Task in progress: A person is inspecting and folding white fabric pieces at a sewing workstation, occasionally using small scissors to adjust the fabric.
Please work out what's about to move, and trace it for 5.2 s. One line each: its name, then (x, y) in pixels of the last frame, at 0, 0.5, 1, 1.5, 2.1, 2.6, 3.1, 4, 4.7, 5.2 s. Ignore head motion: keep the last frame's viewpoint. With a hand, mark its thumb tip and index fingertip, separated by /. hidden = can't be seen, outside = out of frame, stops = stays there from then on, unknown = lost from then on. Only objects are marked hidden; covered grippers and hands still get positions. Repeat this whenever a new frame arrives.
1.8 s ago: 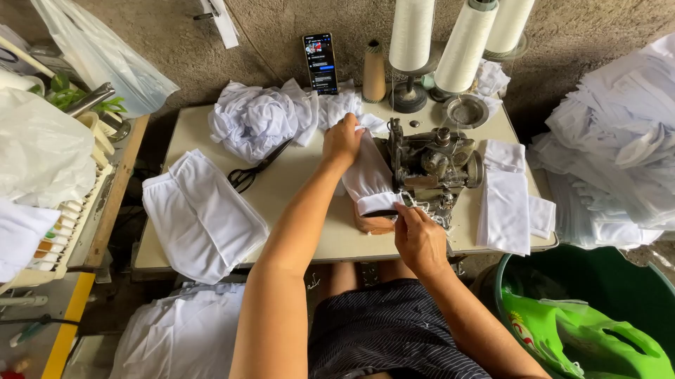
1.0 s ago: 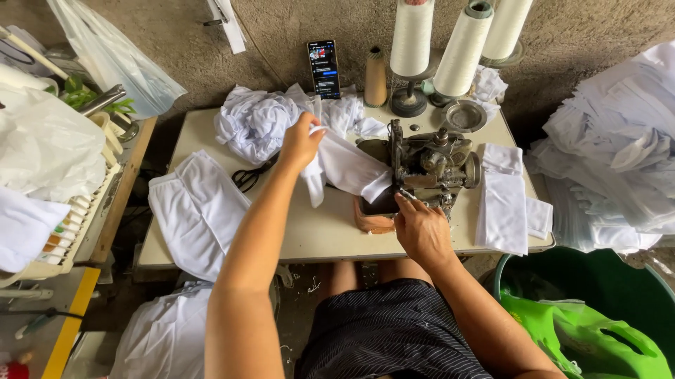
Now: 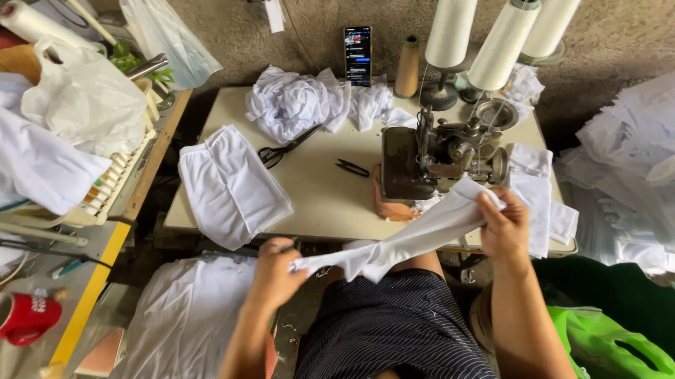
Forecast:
white fabric piece: (406, 240) (343, 300) (275, 267) (117, 155) (182, 157) (225, 175) stops
white fabric piece: (334, 100) (334, 100) (334, 100) (334, 100) (334, 100) (329, 93) (281, 0) (380, 262) (397, 228) (393, 271)
left hand: (305, 271)/(299, 261) (334, 366)/(353, 340) (246, 277)/(257, 295) (125, 164)/(117, 164) (254, 152)/(250, 145) (339, 107)/(336, 108) outside (361, 226)/(357, 224) (430, 292)/(416, 282) (402, 233)/(399, 232)
right hand: (481, 192)/(485, 196) (425, 269)/(406, 242) (351, 240)/(348, 239) (224, 135)/(226, 122) (297, 201)/(304, 182) (311, 191)/(331, 171) (317, 206)/(324, 175) (401, 248)/(397, 228) (404, 210)/(406, 208) (405, 250)/(421, 243)

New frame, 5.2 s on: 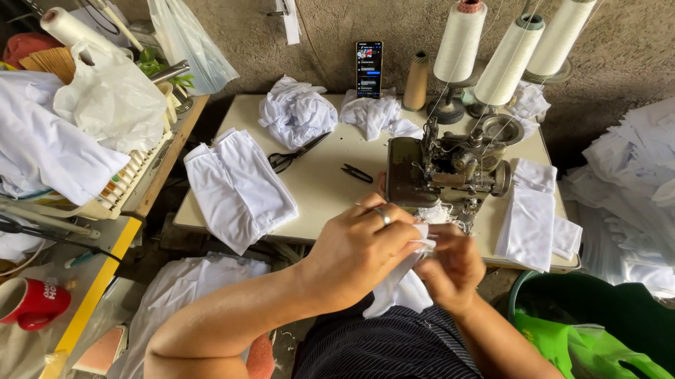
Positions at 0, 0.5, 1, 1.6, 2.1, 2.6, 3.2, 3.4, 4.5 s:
white fabric piece: (403, 276) (371, 243) (359, 225) (380, 211) (409, 240) (415, 250) (411, 243) (410, 237) (408, 214)
left hand: (414, 239)/(411, 238) (380, 211)/(379, 205) (358, 162)/(354, 164) (383, 150)/(385, 147) (426, 190)/(416, 190) (417, 208)/(428, 188) (425, 200)/(428, 192) (426, 204)/(427, 188) (428, 201)/(417, 148)
right hand: (415, 257)/(431, 252) (378, 262)/(384, 255) (388, 241)/(395, 241) (412, 241)/(416, 237) (407, 287)/(405, 295) (425, 286)/(420, 286) (421, 268)/(420, 270) (418, 258)/(418, 260) (426, 218)/(426, 226)

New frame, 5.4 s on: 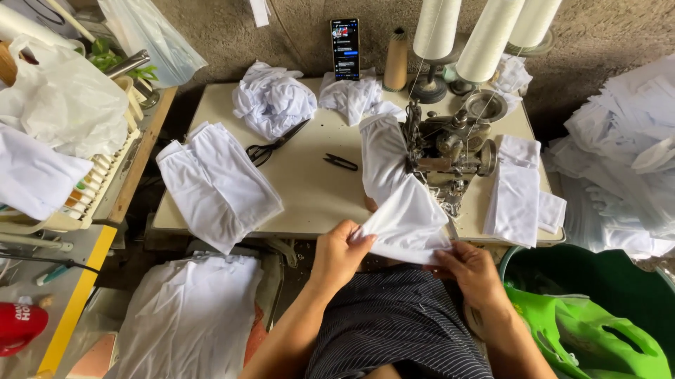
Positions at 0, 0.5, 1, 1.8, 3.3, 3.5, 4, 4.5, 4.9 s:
white fabric piece: (401, 200) (398, 189) (399, 189) (397, 208) (390, 172) (388, 166) (388, 151) (352, 155) (380, 249)
left hand: (374, 239)/(361, 242) (436, 240)/(434, 238) (443, 266)/(452, 274) (400, 176)/(400, 168) (395, 129)/(392, 124) (390, 121)/(387, 118) (383, 105)/(380, 101) (330, 131)/(329, 118) (362, 273)/(362, 263)
right hand: (438, 253)/(437, 248) (437, 242)/(442, 244) (452, 249)/(452, 250) (415, 273)/(416, 267) (408, 211)/(409, 209) (411, 200)/(409, 195) (410, 191)/(406, 181) (402, 200)/(413, 190) (406, 201)/(405, 205)

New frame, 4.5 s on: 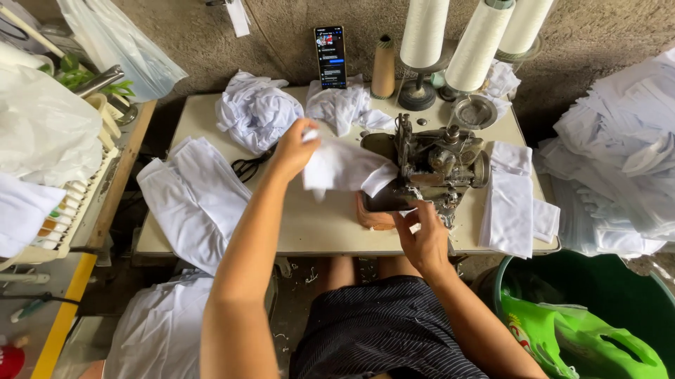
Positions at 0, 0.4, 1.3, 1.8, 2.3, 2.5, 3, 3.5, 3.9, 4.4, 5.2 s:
white fabric piece: (343, 166) (374, 265) (352, 357) (316, 308) (126, 170) (147, 185) (205, 201) stops
left hand: (319, 145)/(317, 132) (357, 295)/(357, 283) (289, 375)/(298, 343) (267, 325)/(272, 318) (59, 186)/(59, 181) (101, 213)/(99, 209) (301, 140)/(294, 122) (350, 103)/(341, 94) (351, 105)/(341, 95) (350, 106)/(341, 98) (353, 107)/(345, 99)
right hand: (396, 216)/(406, 205) (399, 215)/(399, 219) (435, 290)/(407, 267) (368, 285)/(359, 285) (168, 152)/(164, 133) (203, 177)/(205, 165) (310, 238)/(309, 218) (332, 239)/(335, 219) stops

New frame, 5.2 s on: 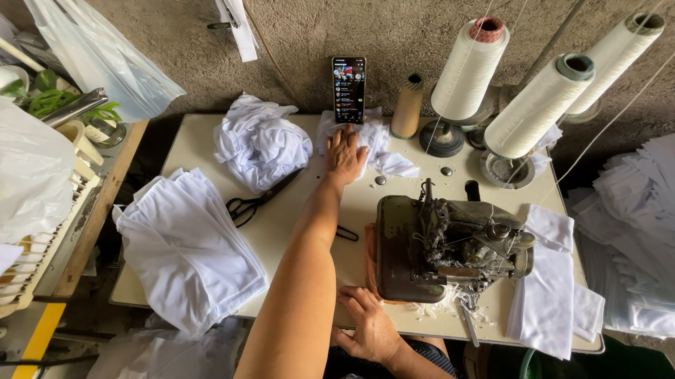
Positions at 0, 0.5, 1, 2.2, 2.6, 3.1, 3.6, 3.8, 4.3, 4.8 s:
white fabric piece: hidden hidden hidden hidden (254, 154) (221, 107) outside outside outside outside
left hand: (366, 147)/(357, 137) (367, 146)/(356, 141) (367, 146)/(356, 133) (229, 114)/(230, 117) (262, 165)/(265, 161) (176, 59)/(174, 38) outside outside outside outside
right hand: (331, 326)/(334, 297) (329, 326)/(334, 296) (331, 325)/(337, 299) outside/(343, 341) outside outside outside outside outside outside

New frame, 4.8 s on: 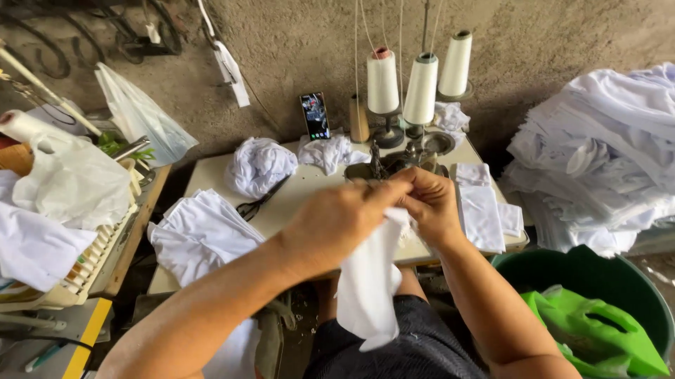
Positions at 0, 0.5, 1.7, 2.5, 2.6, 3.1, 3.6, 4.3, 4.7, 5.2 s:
white fabric piece: (371, 276) (348, 236) (370, 255) (386, 263) (385, 263) (379, 259) (374, 242) (372, 230) (377, 230) (373, 219)
left hand: (385, 209)/(406, 199) (356, 183)/(352, 177) (374, 194)/(374, 192) (379, 222)/(384, 201) (378, 220)/(384, 200) (383, 215)/(382, 204) (384, 215)/(383, 204) (383, 213)/(364, 177) (386, 208)/(358, 173) (313, 208)/(300, 191)
right hand: (385, 193)/(386, 189) (360, 246)/(374, 241) (382, 290)/(384, 279) (402, 282)/(397, 285) (402, 281)/(397, 285) (395, 272)/(392, 276) (386, 249)/(384, 257) (387, 225)/(386, 233) (386, 253)/(389, 255) (410, 265)/(424, 269)

